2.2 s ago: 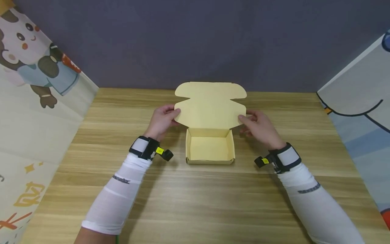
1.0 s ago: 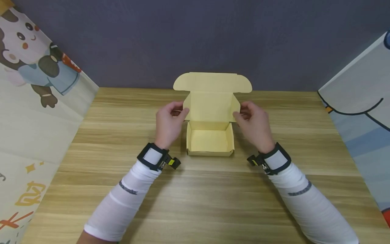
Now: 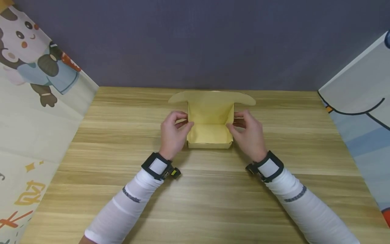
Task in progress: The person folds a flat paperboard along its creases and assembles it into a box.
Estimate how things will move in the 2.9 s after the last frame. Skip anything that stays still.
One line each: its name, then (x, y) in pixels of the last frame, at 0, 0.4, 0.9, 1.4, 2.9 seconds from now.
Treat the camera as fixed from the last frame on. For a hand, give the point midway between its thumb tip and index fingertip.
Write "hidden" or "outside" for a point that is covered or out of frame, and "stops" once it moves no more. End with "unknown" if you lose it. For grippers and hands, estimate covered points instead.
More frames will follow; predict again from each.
yellow cardboard box: (210, 121) (210, 125) (210, 130) (209, 130) (208, 135)
left hand: (192, 120) (184, 121) (171, 109) (185, 116) (188, 129)
right hand: (233, 121) (236, 122) (248, 115) (240, 116) (231, 131)

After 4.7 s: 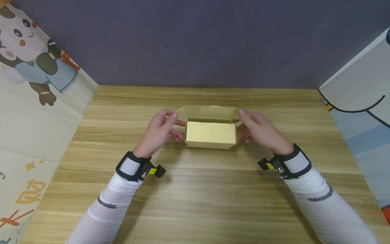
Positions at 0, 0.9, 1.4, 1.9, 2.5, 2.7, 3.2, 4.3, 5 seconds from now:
left hand: (179, 114) (178, 118) (182, 118) (184, 121) (186, 122) (186, 122) (185, 118) (188, 127) (191, 128)
right hand: (239, 117) (244, 116) (239, 118) (237, 118) (236, 120) (236, 120) (237, 122) (235, 122) (233, 132)

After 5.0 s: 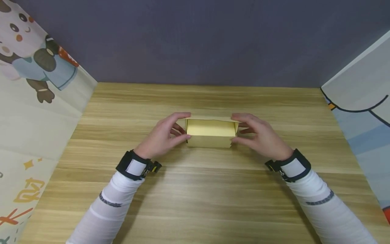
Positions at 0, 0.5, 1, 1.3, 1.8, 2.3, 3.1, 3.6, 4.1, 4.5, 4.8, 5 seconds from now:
yellow cardboard box: (210, 132) (209, 132) (211, 133) (211, 133) (210, 133) (210, 132) (210, 131) (210, 123) (209, 125) (209, 127) stops
left hand: (192, 127) (191, 130) (190, 121) (189, 127) (189, 129) (190, 129) (190, 126) (185, 119) (188, 123) stops
right hand: (235, 131) (234, 131) (236, 121) (235, 126) (235, 128) (234, 128) (235, 127) (239, 120) (237, 124) (234, 124) stops

